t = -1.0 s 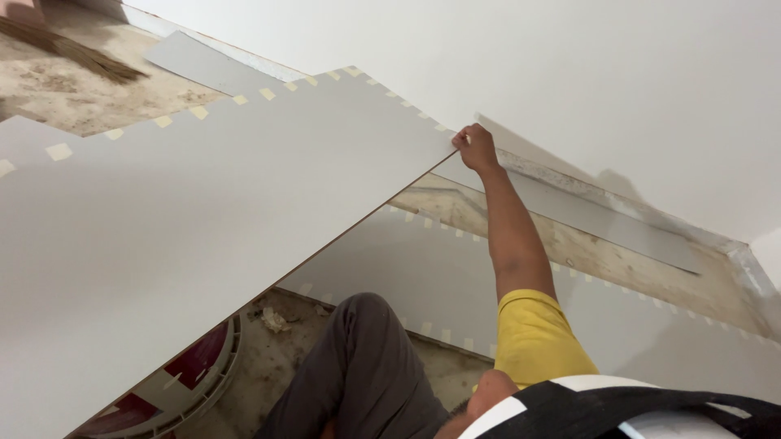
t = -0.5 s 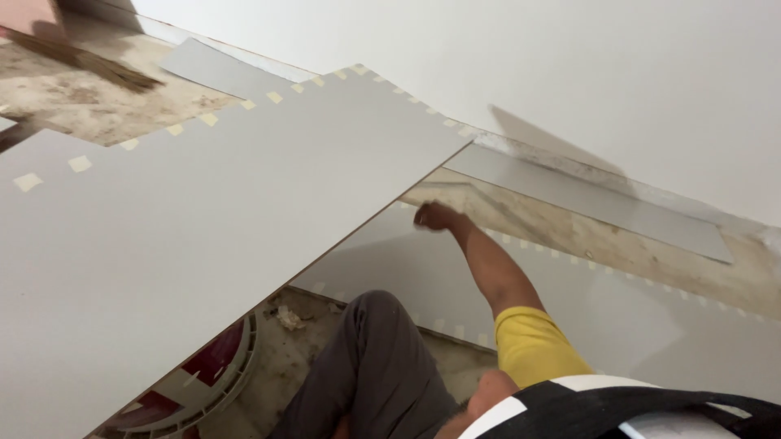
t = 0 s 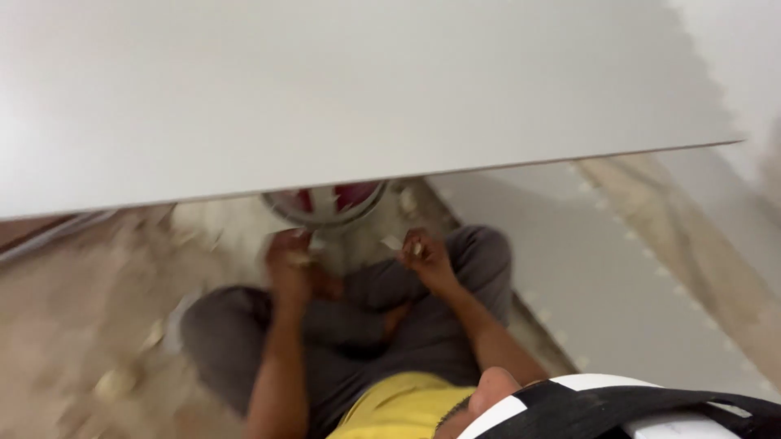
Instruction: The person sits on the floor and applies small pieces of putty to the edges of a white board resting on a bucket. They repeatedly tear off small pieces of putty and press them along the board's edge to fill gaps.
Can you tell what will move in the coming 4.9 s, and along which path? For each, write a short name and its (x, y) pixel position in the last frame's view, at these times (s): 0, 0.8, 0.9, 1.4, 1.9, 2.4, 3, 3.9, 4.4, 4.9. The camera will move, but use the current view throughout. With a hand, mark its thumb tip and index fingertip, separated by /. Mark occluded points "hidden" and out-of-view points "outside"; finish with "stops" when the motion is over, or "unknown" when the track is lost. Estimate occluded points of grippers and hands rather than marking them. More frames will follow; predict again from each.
small wad of cream masking tape: (417, 249) (380, 256) (382, 257) (392, 265) (391, 262) (388, 265) (381, 240) (374, 286) (423, 154) (441, 108)
crumpled strip of cream masking tape: (299, 257) (361, 251) (360, 255) (351, 249) (345, 251) (347, 250) (355, 257) hidden hidden hidden
left hand: (289, 243)/(292, 236) (354, 250)/(361, 235) (345, 246)/(357, 237) (367, 260)/(336, 220) (353, 260)/(332, 219) (357, 261)/(347, 226) (357, 262)/(345, 224) (350, 279)/(354, 272) (356, 285)/(356, 278) (310, 339)/(305, 326)
right hand: (406, 245)/(411, 245) (374, 248)/(369, 243) (377, 248)/(372, 243) (382, 247)/(371, 242) (386, 244)/(364, 248) (378, 245)/(363, 241) (386, 237)/(382, 216) (361, 284)/(358, 269) (406, 144)/(404, 134) (423, 109)/(424, 97)

